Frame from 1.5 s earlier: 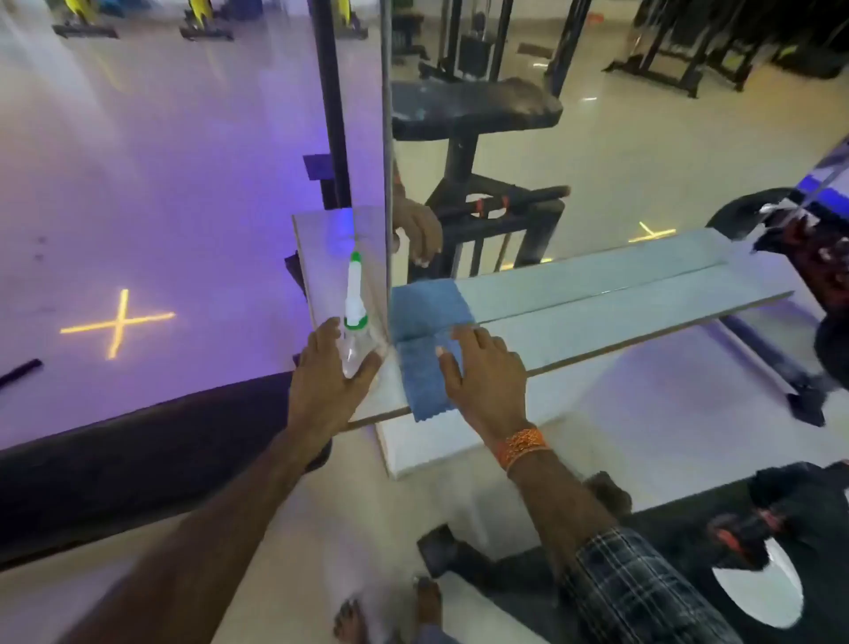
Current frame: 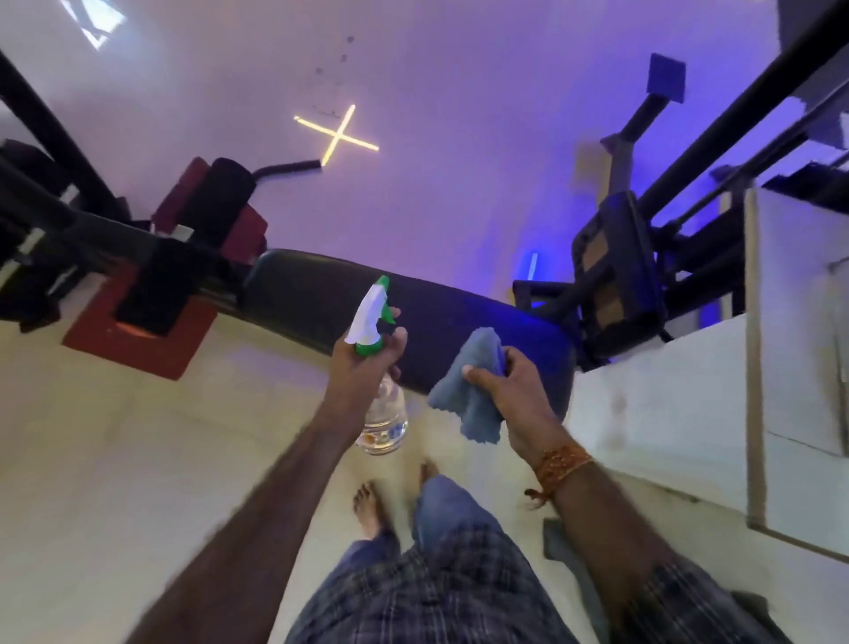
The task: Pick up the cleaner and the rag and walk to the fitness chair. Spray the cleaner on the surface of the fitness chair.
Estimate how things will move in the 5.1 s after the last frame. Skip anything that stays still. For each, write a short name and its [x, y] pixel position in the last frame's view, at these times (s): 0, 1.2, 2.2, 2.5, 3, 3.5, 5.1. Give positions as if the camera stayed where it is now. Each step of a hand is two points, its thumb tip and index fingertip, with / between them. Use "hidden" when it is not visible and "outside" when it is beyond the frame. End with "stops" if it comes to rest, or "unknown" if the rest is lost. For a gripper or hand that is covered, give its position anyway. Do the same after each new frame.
clear spray bottle with white and green nozzle: [375, 372] [354, 330] [261, 310] [254, 331] [282, 349] [331, 320] [335, 354]
blue cleaning rag: [471, 385] [431, 329] stops
left hand: [404, 331]/[401, 316] [369, 316]/[367, 309] [269, 285]/[269, 296] [258, 301]/[259, 314] [288, 317]/[287, 331] [344, 292]/[340, 303] [353, 333]/[345, 339]
right hand: [464, 371]/[479, 366] [384, 324]/[387, 300] [295, 308]/[293, 269] [296, 308]/[294, 269] [322, 324]/[322, 286] [362, 330]/[365, 292] [370, 355]/[374, 318]

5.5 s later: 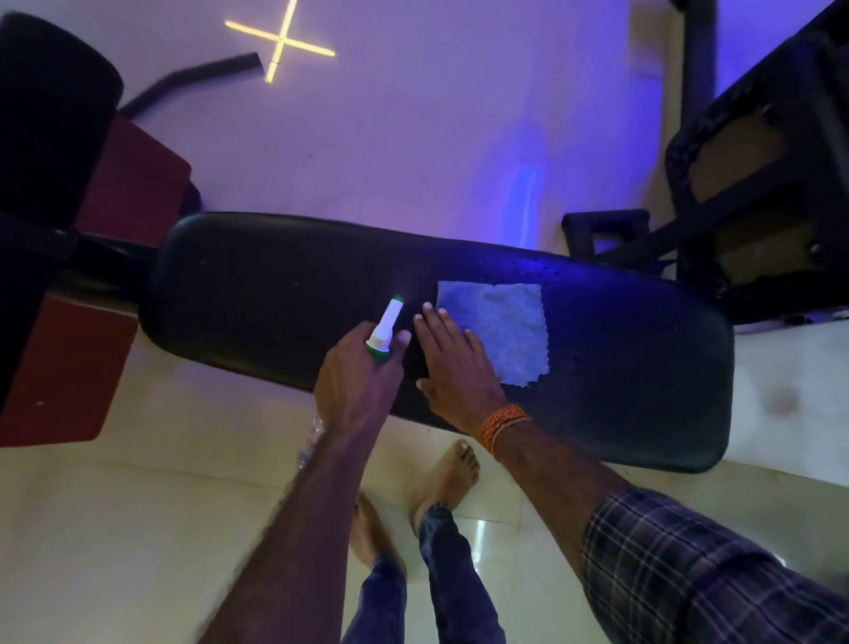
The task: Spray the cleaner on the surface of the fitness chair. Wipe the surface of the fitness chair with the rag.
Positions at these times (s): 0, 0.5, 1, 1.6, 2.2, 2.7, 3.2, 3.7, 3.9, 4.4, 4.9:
clear spray bottle with white and green nozzle: [366, 365] [394, 300] [512, 300] [514, 308] stops
blue cleaning rag: [494, 332] [475, 339] [609, 365] [552, 403] [303, 357] [221, 285] [220, 261] [236, 276] [232, 271] [240, 252] [261, 255]
left hand: [401, 328]/[386, 339] [428, 265]/[417, 238] [557, 284]/[555, 259] [476, 345]/[459, 355] [249, 345]/[254, 321] [219, 267]/[189, 234] [233, 238]/[217, 208] [249, 258]/[237, 223] [238, 249]/[219, 216] [251, 232]/[237, 203] [279, 239]/[269, 210]
right hand: [420, 377]/[421, 311] [480, 320]/[502, 274] [629, 344]/[633, 348] [583, 402]/[563, 379] [327, 345]/[325, 320] [254, 260]/[250, 224] [258, 259]/[265, 225] [256, 252]/[270, 222] [251, 253]/[271, 224] [263, 262]/[286, 232] [313, 270]/[319, 229]

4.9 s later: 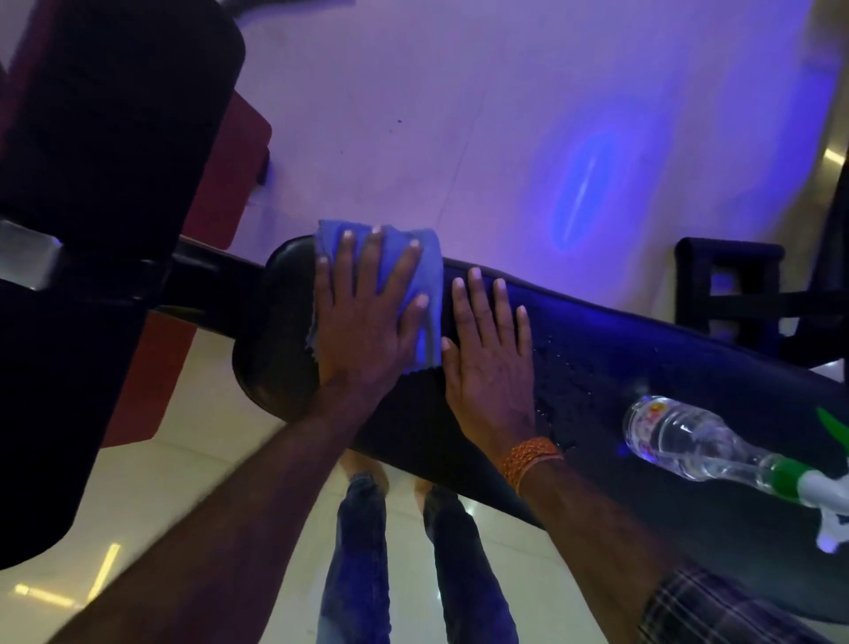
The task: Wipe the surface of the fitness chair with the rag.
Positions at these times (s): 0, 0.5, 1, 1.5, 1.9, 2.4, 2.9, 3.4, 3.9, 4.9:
blue cleaning rag: [379, 295] [415, 308] [369, 300] [310, 302] [290, 336] [323, 396] [349, 382] [407, 398] [459, 430] [507, 316]
left hand: [416, 291]/[403, 246] [447, 320]/[449, 270] [392, 295]/[378, 245] [339, 306]/[296, 274] [314, 330]/[263, 311] [384, 399]/[312, 383] [402, 377]/[345, 339] [454, 402]/[423, 358] [495, 447]/[483, 396] [543, 333]/[548, 283]
right hand: [452, 336]/[465, 282] [476, 344]/[485, 294] [441, 351]/[456, 296] [381, 340]/[383, 283] [358, 356]/[353, 298] [360, 371]/[358, 312] [452, 410]/[453, 351] [496, 418]/[506, 360] [523, 401]/[542, 347] [551, 394]/[583, 356]

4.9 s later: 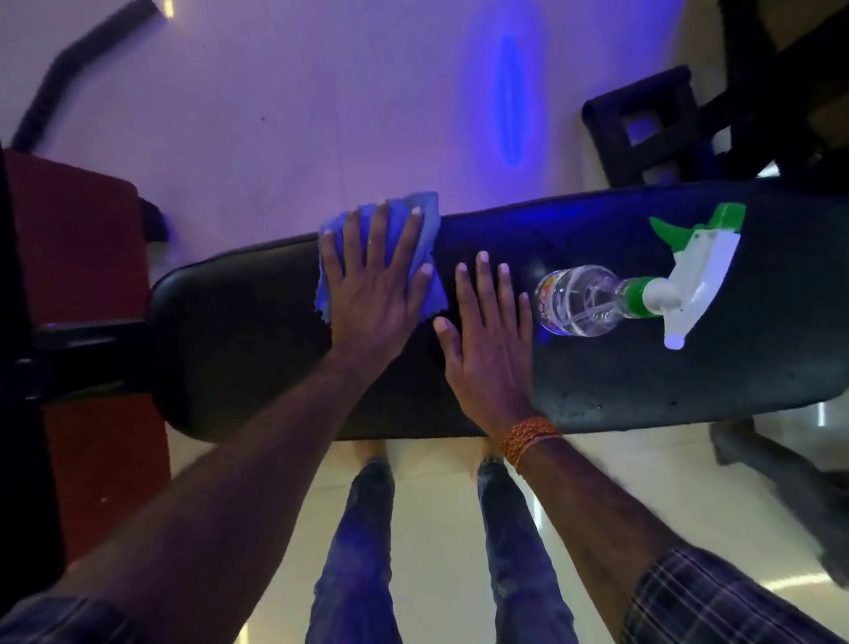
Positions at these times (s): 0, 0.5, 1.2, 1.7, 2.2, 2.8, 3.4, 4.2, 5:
blue cleaning rag: [381, 262] [412, 294] [459, 293] [446, 343] [458, 355] [481, 415] [458, 405] [487, 375] [456, 307]
left hand: [420, 263]/[406, 214] [441, 322]/[455, 271] [483, 324]/[506, 279] [472, 373]/[488, 325] [497, 363]/[488, 317] [522, 423]/[503, 384] [502, 403]/[463, 371] [527, 381]/[511, 339] [480, 334]/[495, 284]
right hand: [444, 315]/[466, 267] [465, 338]/[485, 295] [499, 371]/[532, 339] [520, 382]/[538, 342] [545, 404]/[544, 358] [557, 423]/[548, 371] [555, 422]/[550, 371] [564, 406]/[552, 367] [504, 386]/[541, 353]

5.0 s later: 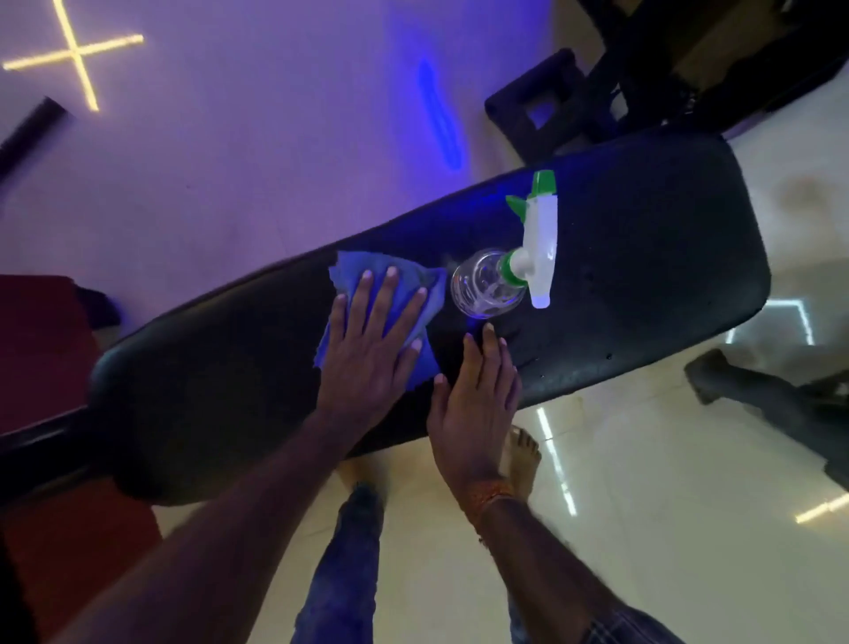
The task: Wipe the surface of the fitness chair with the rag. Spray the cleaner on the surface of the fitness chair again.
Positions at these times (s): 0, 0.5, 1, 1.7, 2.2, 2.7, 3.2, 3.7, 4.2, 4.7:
clear spray bottle with white and green nozzle: [505, 271] [505, 271] [505, 271] [591, 269] [771, 328] [790, 358] [726, 446] [605, 390] [592, 491] [536, 418]
blue cleaning rag: [381, 316] [389, 287] [363, 330] [354, 333] [354, 333] [354, 333] [354, 333] [354, 333] [354, 333] [362, 333]
left hand: [411, 335]/[411, 286] [417, 311]/[427, 261] [402, 341]/[376, 293] [492, 320]/[480, 246] [670, 286]/[664, 189] [672, 282]/[666, 192] [631, 329]/[620, 255] [524, 362]/[499, 280] [496, 379]/[467, 296] [476, 388]/[403, 316]
right hand: [445, 379]/[472, 339] [429, 357]/[467, 326] [442, 352]/[500, 311] [616, 195]/[617, 174] [780, 207]/[770, 221] [805, 249]/[796, 252] [733, 341]/[728, 335] [599, 291]/[593, 313] [552, 388]/[559, 378] [483, 334]/[498, 355]

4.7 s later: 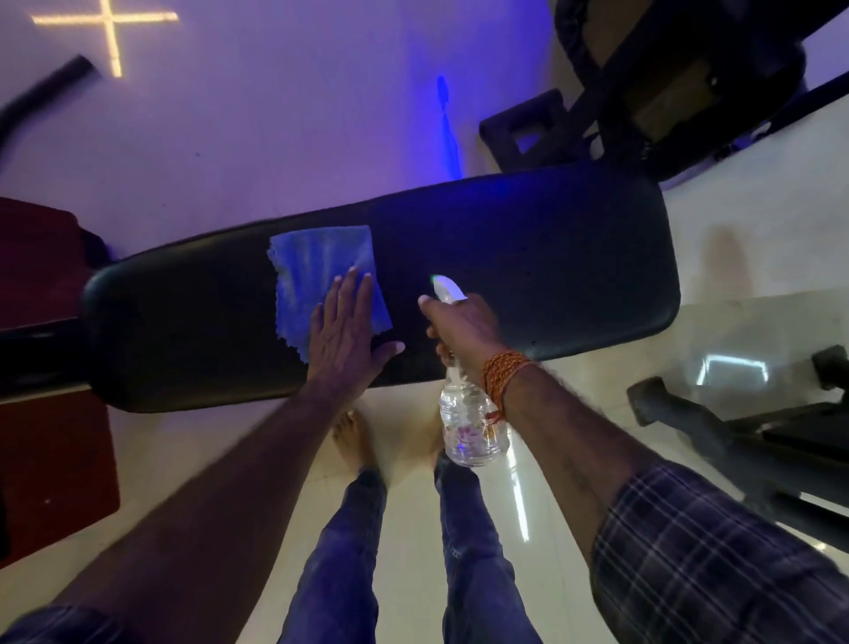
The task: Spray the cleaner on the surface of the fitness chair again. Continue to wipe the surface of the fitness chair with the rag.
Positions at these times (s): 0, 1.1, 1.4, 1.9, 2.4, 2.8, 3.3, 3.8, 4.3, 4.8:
clear spray bottle with white and green nozzle: [462, 378] [317, 269] [323, 274] [319, 290] stops
blue cleaning rag: [326, 289] [250, 371] [282, 383] [378, 369] [524, 280] [614, 213] [603, 237] [600, 203] [630, 249] [638, 271]
left hand: [408, 337]/[360, 276] [220, 373]/[210, 370] [248, 388]/[245, 387] [345, 364]/[353, 348] [507, 280]/[492, 243] [612, 194]/[598, 164] [594, 256]/[585, 165] [596, 254]/[584, 159] [614, 260]/[611, 182] [610, 276]/[636, 229]
right hand: [422, 296]/[433, 317] [252, 260]/[277, 216] [292, 307]/[299, 260] [395, 329]/[397, 353] [568, 244]/[562, 239] [647, 188]/[683, 158] [605, 209]/[615, 175] [607, 164]/[606, 141] [635, 224]/[649, 195] [667, 253]/[688, 238]

